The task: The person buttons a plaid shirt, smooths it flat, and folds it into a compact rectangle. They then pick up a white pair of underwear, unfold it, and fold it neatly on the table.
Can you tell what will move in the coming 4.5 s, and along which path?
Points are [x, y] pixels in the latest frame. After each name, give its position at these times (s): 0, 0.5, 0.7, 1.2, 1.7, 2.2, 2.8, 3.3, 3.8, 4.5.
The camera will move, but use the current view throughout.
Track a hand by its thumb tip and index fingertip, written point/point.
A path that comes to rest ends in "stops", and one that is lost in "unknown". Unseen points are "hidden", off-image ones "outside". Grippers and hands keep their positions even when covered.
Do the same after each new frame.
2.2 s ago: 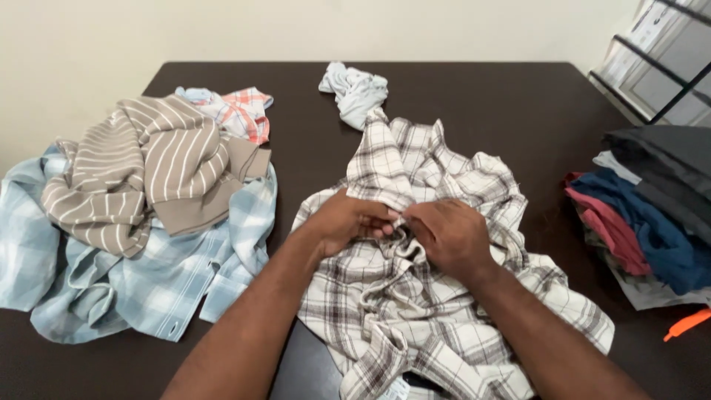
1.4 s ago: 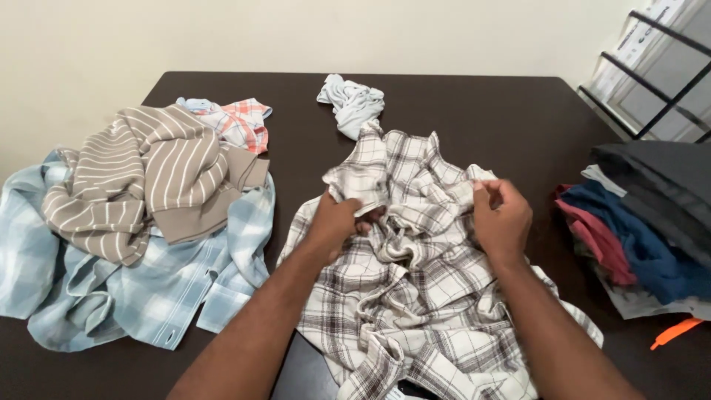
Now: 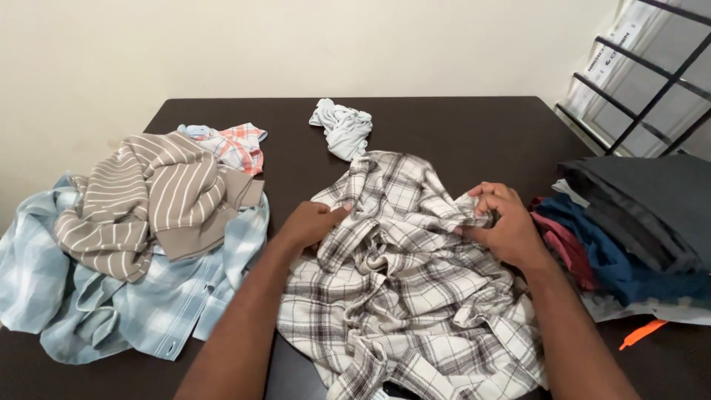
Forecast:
white and brown plaid shirt: [407, 280] [413, 281] [415, 284] [402, 281] [392, 248] [383, 239] [387, 221] [391, 219] [406, 230] [404, 232]
left hand: [350, 208]/[330, 232] [360, 168]/[344, 175] [361, 171]/[356, 177] [331, 174]/[329, 180] [258, 116]/[268, 103] [261, 97]/[268, 105] [321, 141]/[298, 109] [313, 198]/[281, 218] [320, 228]/[317, 186] [317, 199]/[323, 195]
right hand: [456, 231]/[481, 217] [470, 215]/[463, 230] [480, 216]/[484, 234] [490, 221]/[493, 216] [538, 127]/[535, 120] [499, 109]/[487, 106] [422, 145]/[449, 123] [412, 220]/[410, 200] [406, 264]/[406, 235] [406, 266]/[406, 238]

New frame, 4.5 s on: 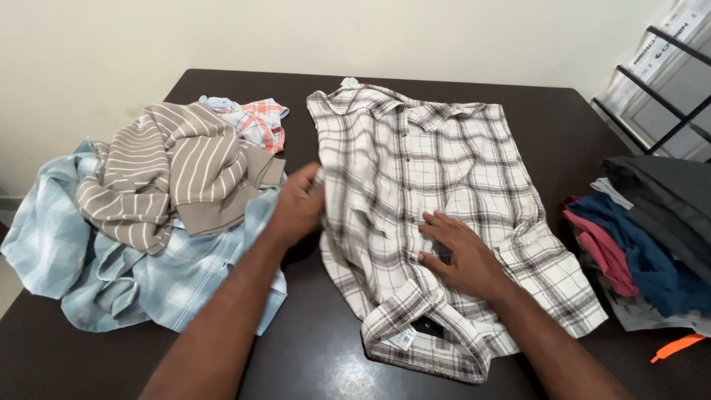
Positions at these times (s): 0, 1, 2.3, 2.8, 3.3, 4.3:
white and brown plaid shirt: [422, 222] [417, 225] [413, 230] [414, 242] [423, 240] [408, 228]
left hand: [333, 181]/[339, 178] [244, 215]/[250, 216] [392, 346]/[393, 298] [391, 394]/[376, 360] [403, 235]/[377, 191] [374, 143]/[355, 139]
right hand: [421, 259]/[422, 229] [418, 257]/[420, 226] [425, 338]/[404, 298] [441, 388]/[417, 350] [472, 242]/[487, 217] [475, 160]/[489, 173]

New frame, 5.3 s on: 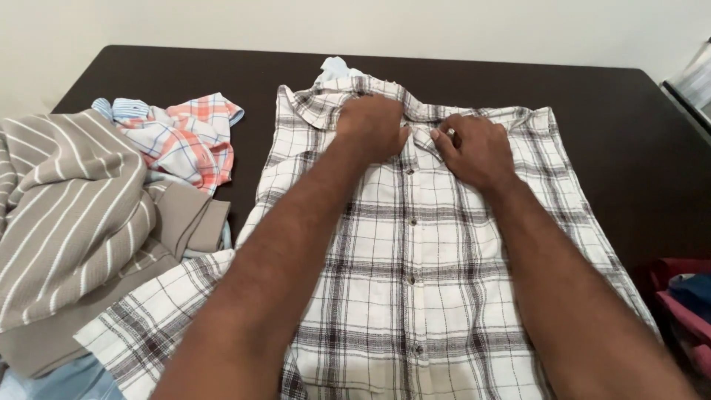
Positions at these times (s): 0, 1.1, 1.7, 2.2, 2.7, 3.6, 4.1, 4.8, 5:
white and brown plaid shirt: [417, 278] [407, 276] [408, 271] [405, 272] [407, 264] [406, 275] [411, 292] [417, 292] [417, 283]
left hand: [412, 133]/[392, 120] [403, 162]/[380, 152] [394, 147]/[369, 100] [411, 125]/[383, 84] [347, 88]/[310, 61] [421, 160]/[401, 150] [417, 151]/[408, 129] [407, 121]/[402, 119] [404, 101]/[400, 101]
right hand: [431, 133]/[443, 136] [425, 150]/[447, 156] [416, 137]/[415, 85] [431, 122]/[474, 117] [466, 119]/[510, 104] [445, 124]/[468, 112] [408, 212]/[425, 184] [434, 304]/[450, 253] [436, 300]/[452, 247]

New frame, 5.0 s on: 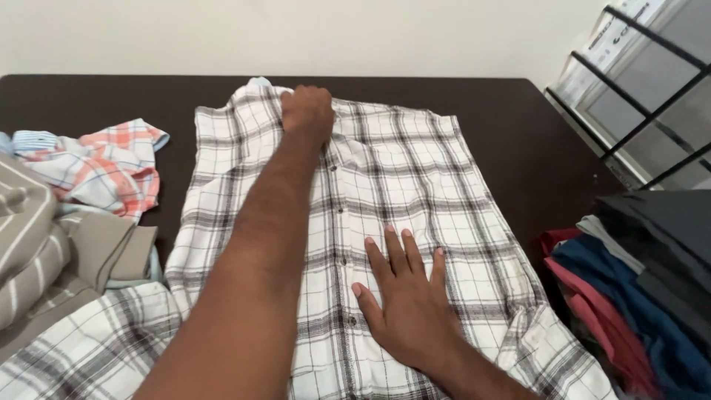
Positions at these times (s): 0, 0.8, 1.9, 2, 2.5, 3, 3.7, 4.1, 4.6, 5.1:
white and brown plaid shirt: [350, 278] [345, 271] [342, 266] [343, 267] [348, 262] [345, 294] [355, 349] [351, 353] [347, 369] [348, 362]
left hand: [326, 109]/[323, 109] [313, 103]/[298, 100] [292, 72]/[288, 63] [302, 73]/[299, 65] [347, 117]/[325, 110] [324, 287]/[296, 225] [226, 395]/[210, 352] [148, 375]/[131, 338] outside outside
right hand: [360, 288]/[373, 239] [355, 287]/[370, 239] [354, 286]/[369, 237] [354, 286]/[369, 236] [353, 284]/[367, 233] [353, 292]/[369, 243] [544, 361]/[553, 341] [517, 399]/[532, 384] [547, 347]/[549, 337] [500, 392]/[517, 362]

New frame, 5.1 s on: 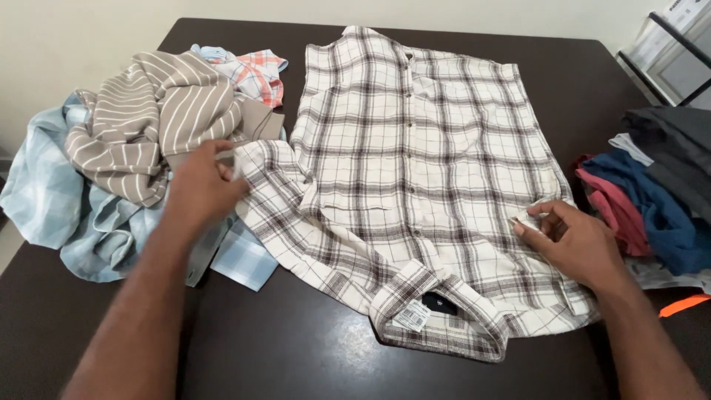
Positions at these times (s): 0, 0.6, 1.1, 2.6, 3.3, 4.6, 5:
left hand: [244, 185]/[224, 148] [224, 196]/[203, 203] [192, 178]/[199, 176] [338, 210]/[336, 188] [368, 237]/[341, 179] [362, 240]/[338, 188] [361, 239]/[337, 189]
right hand: [518, 231]/[536, 221] [513, 224]/[533, 217] [278, 287]/[291, 241] [368, 240]/[384, 240] [425, 203]/[450, 165] [542, 253]/[575, 220] [536, 244]/[558, 210]

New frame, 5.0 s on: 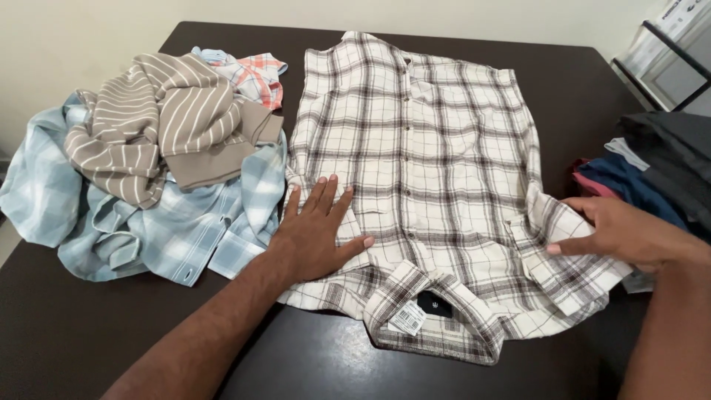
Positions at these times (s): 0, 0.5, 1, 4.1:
white and brown plaid shirt: [409, 191] [410, 191] [406, 176] [346, 141]
left hand: [369, 241]/[345, 190] [370, 242]/[345, 186] [471, 165]/[465, 186] [306, 64]/[309, 30]
right hand: [541, 249]/[562, 216] [514, 212]/[514, 177] [475, 241]/[471, 174] [293, 162]/[297, 162]

